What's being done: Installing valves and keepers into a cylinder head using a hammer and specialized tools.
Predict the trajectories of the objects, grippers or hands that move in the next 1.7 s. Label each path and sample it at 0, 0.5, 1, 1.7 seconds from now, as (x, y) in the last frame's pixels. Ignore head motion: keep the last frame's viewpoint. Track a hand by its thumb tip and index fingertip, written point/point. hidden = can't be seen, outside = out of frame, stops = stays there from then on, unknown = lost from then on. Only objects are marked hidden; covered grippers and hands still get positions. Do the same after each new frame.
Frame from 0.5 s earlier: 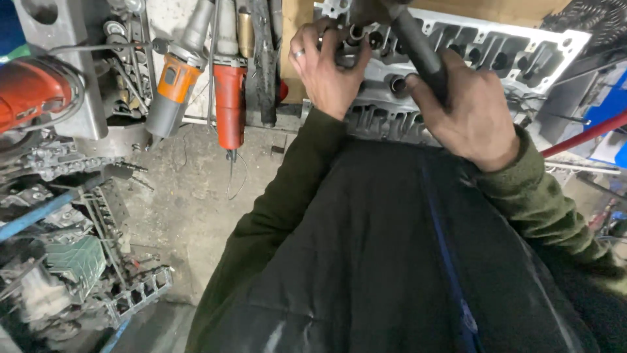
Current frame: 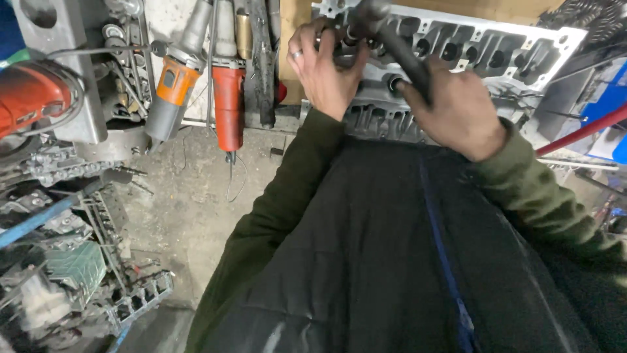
ball-peen hammer with dark handle: (395, 47) (380, 49) (464, 73) (546, 188)
cylindrical metal valve keeper tool: (348, 43) (338, 48) (336, 45) (516, 166)
left hand: (362, 46)/(337, 40) (362, 49)/(337, 36) (351, 51)/(333, 43) (498, 183)/(512, 158)
right hand: (404, 90)/(426, 79) (401, 88)/(422, 79) (451, 119)/(468, 107) (520, 197)/(518, 201)

